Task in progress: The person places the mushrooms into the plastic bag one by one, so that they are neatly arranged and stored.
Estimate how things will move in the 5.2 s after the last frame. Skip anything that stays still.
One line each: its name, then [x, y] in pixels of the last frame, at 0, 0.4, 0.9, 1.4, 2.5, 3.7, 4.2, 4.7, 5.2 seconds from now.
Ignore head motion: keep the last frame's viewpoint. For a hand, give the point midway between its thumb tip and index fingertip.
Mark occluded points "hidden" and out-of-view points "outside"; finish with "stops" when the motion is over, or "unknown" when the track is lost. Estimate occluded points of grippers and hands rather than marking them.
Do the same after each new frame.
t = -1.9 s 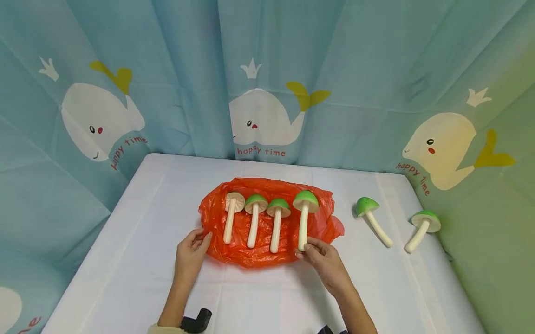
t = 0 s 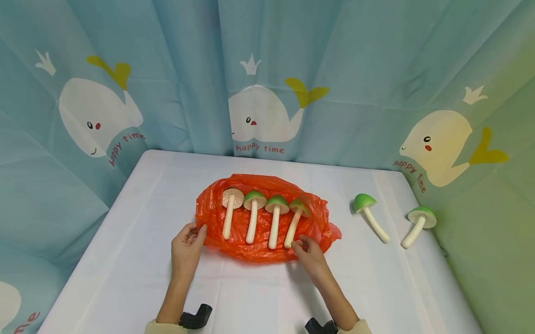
green-capped toy mushroom: [369, 214] [369, 214] [369, 214] [368, 214] [368, 216] [368, 216] [370, 214] [376, 206] [374, 193]
right hand: [294, 242] [301, 238] [352, 226] [377, 230] [384, 239] [384, 239] [382, 238] [376, 226] [371, 217]

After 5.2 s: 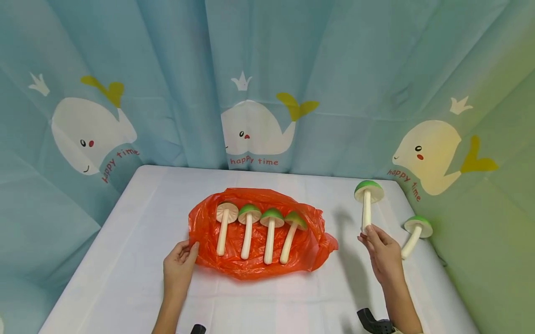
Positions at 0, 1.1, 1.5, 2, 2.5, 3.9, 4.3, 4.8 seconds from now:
green-capped toy mushroom: [368, 201] [299, 204] [269, 216] [253, 220] [231, 229] [235, 239] stops
right hand: [366, 226] [303, 240] [276, 249] [258, 250] [240, 259] [261, 261] [299, 250] [357, 240]

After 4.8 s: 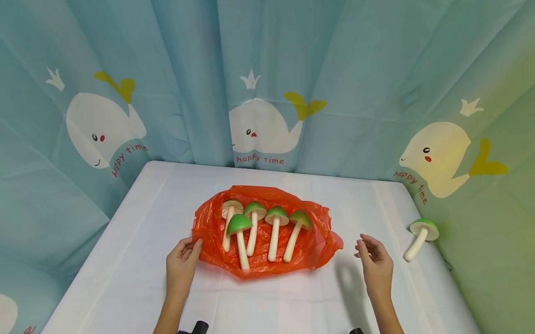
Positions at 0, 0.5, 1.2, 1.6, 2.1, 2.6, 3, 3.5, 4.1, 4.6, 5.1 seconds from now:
green-capped toy mushroom: [420, 237] [421, 237] [423, 238] [416, 232] [387, 213] [365, 197] [338, 196] [284, 222] [270, 221] [264, 223] [269, 235]
right hand: [361, 240] [406, 252] [416, 258] [413, 250] [387, 236] [364, 225] [334, 230] [289, 257] [273, 253] [270, 253] [271, 267]

